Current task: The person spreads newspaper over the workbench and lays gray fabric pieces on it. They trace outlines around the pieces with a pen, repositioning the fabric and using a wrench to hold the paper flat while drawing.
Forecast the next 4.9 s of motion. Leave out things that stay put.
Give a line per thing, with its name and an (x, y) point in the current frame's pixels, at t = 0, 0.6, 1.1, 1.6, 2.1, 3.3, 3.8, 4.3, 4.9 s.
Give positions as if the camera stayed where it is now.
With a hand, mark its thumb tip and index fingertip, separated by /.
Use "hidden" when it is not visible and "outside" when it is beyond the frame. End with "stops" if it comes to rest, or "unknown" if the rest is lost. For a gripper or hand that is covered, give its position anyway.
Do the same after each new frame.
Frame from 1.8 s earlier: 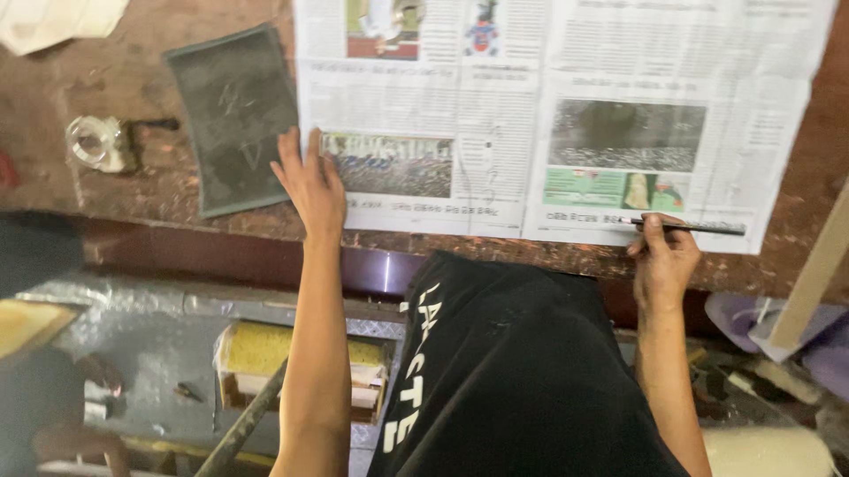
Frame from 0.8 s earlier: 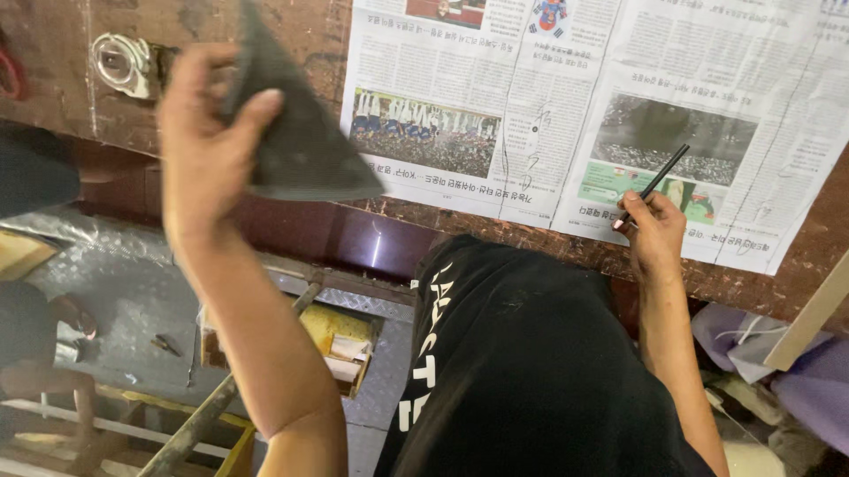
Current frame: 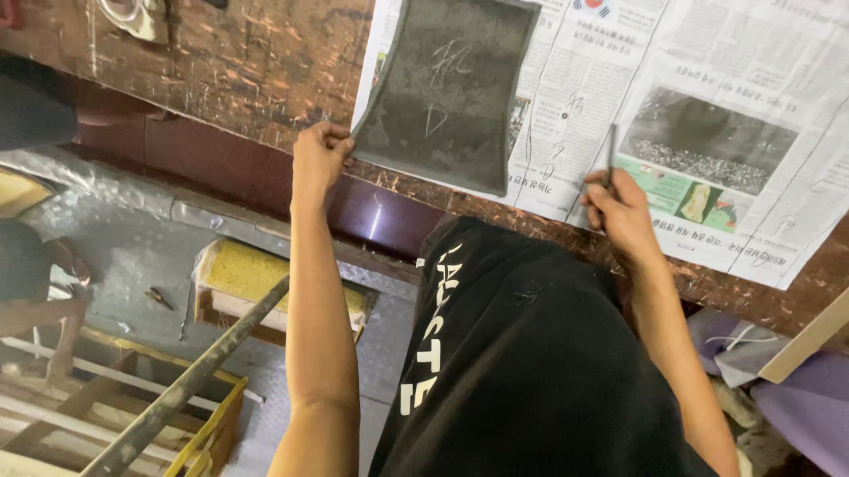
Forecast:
black pen: (612, 162) (514, 165) (505, 180) (508, 179) (509, 181) (527, 154) (545, 140) (610, 150) (569, 116)
left hand: (350, 139)/(346, 132) (357, 146)/(351, 140) (356, 146)/(351, 136) (353, 151)/(344, 138) (357, 157)/(340, 141) (357, 149)/(349, 148) (344, 148)/(335, 137) (325, 97)/(316, 68) outside
right hand: (592, 189)/(587, 185) (511, 182)/(521, 176) (511, 194)/(520, 187) (512, 195)/(522, 189) (514, 188)/(523, 181) (510, 191)/(512, 165) (536, 175)/(533, 148) (604, 153)/(599, 139) (566, 123)/(586, 100)

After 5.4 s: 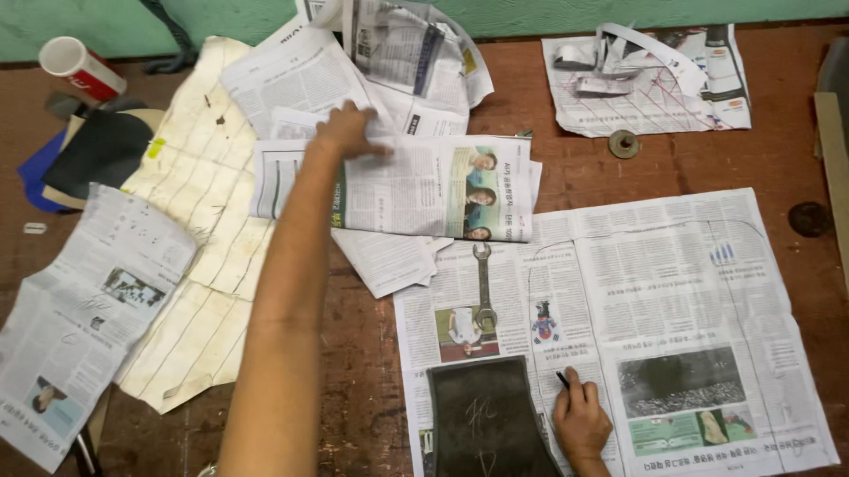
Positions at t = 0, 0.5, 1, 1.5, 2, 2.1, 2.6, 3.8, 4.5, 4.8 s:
black pen: (564, 382) (562, 379) (570, 376) (611, 361) (551, 388) (548, 401) (532, 427) (565, 370) (773, 327) (815, 379)
newspaper sheet with portrait photos and traced outlines: (398, 186) (406, 233) (386, 217) (434, 329) (426, 341) (425, 347) (415, 364) (407, 386) (538, 366) (554, 326)
left hand: (392, 157)/(379, 108) (396, 217)/(396, 181) (391, 246)/(399, 239) (412, 451)/(431, 429) (537, 359)/(501, 312) (565, 353)/(520, 299) (554, 371)/(526, 330) (555, 364)/(515, 346) outside outside
right hand: (566, 389)/(570, 370) (565, 385)/(568, 366) (570, 379)/(573, 363) (612, 346)/(590, 340) (527, 402)/(536, 367) (519, 417)/(529, 384) (512, 439)/(516, 425) (537, 363)/(546, 367) (760, 305)/(748, 305) (823, 353)/(809, 349)

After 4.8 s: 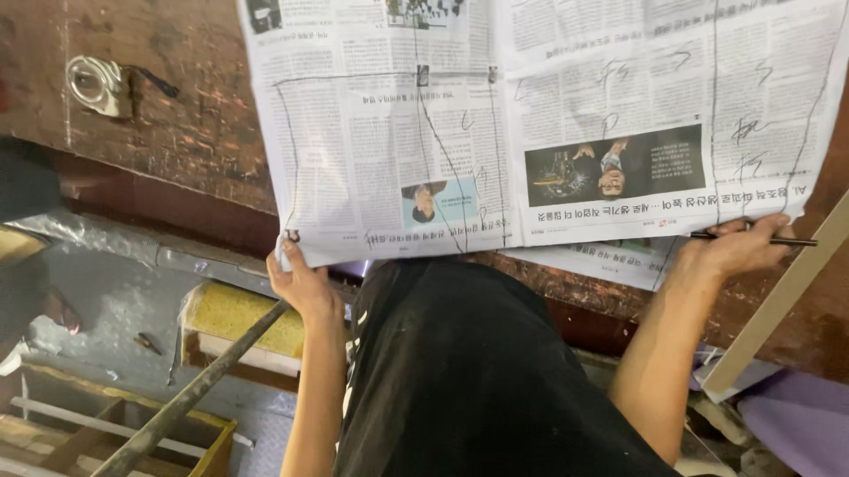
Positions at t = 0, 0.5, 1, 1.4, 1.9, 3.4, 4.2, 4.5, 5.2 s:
black pen: (756, 238) (781, 249) (481, 189) (479, 160) (459, 113) (657, 151) (425, 200) (424, 188) (426, 225)
newspaper sheet with portrait photos and traced outlines: (517, 80) (532, 90) (528, 98) (528, 98) (528, 98) (514, 83) (501, 91) stops
left hand: (287, 240)/(289, 240) (317, 233)/(285, 216) (428, 201)/(422, 151) (423, 212)/(417, 147) (416, 206)/(415, 139) (311, 141)/(278, 117) (354, 175)/(337, 126) (355, 175)/(339, 128) (355, 175)/(342, 131)
right hand: (787, 214)/(777, 208) (784, 226)/(798, 216) (475, 194)/(471, 180) (475, 149)/(463, 160) (452, 114)/(446, 103) (654, 131)/(625, 146) (419, 203)/(412, 193) (417, 206)/(412, 191) (421, 231)/(418, 221)

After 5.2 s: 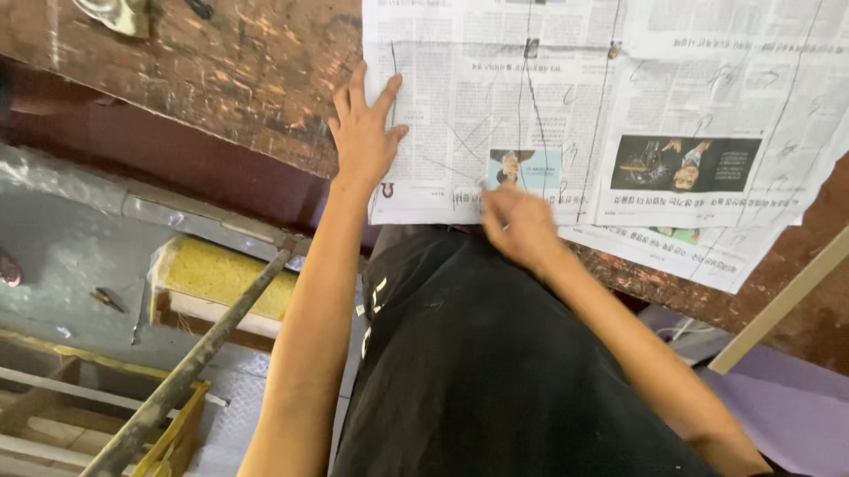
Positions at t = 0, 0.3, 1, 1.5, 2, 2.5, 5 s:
black pen: (491, 199) (445, 178) (541, 196) (748, 211) (750, 206) (742, 195) hidden
newspaper sheet with portrait photos and traced outlines: (610, 66) (610, 66) (610, 66) (619, 47) (654, 51) (670, 38) hidden
left hand: (404, 135)/(399, 82) (402, 135)/(397, 82) (403, 140)/(398, 84) (372, 83)/(330, 49) (530, 42)/(516, 26) (534, 53)/(488, 6) unknown
right hand: (485, 205)/(480, 194) (443, 179)/(435, 167) (530, 196)/(523, 191) (734, 201)/(731, 173) (729, 193)/(760, 198) (723, 181)/(735, 188) unknown

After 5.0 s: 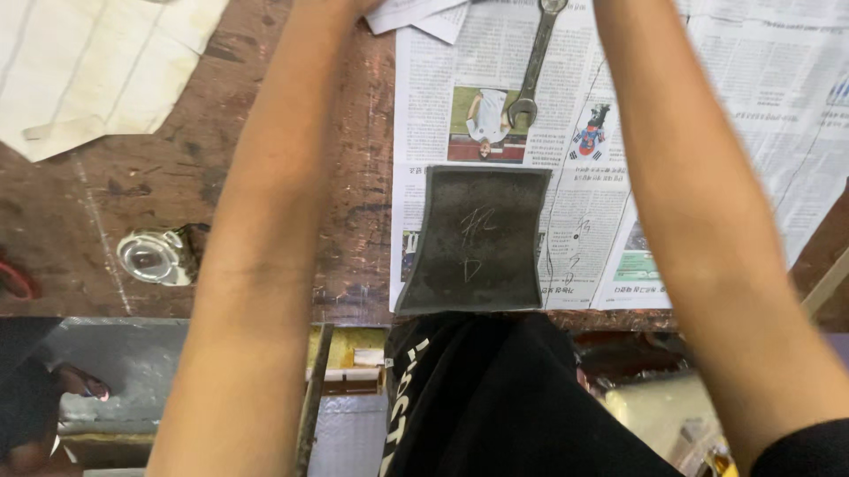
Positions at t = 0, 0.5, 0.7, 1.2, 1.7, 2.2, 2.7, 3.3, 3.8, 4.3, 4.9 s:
dark gray fabric piece: (478, 240) (478, 240) (478, 240) (478, 240) (478, 240) (485, 261) (480, 258) (480, 248) (478, 244) (473, 240) (471, 234)
black pen: hidden hidden hidden (552, 187) (560, 221) (558, 292) (552, 293) (547, 293) (541, 288) (541, 278) (552, 290)
steel open-end wrench: (537, 60) (532, 119) (530, 142) (525, 198) (513, 206) stops

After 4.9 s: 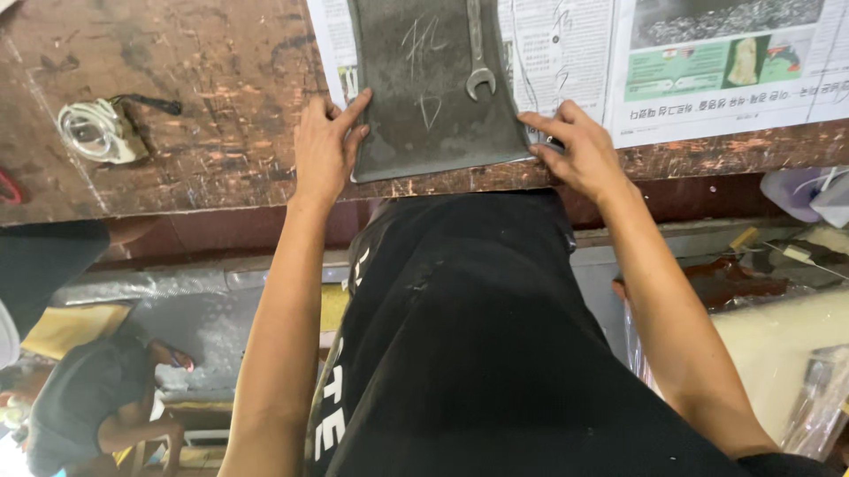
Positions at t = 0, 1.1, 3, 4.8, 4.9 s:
black pen: (553, 140) hidden outside outside outside
left hand: (367, 133)/(368, 92) (422, 127)/(388, 61) (422, 159)/(374, 147) (390, 208)/(366, 167) (389, 207)/(366, 165)
right hand: (533, 152)/(523, 113) (526, 157)/(522, 115) outside outside outside

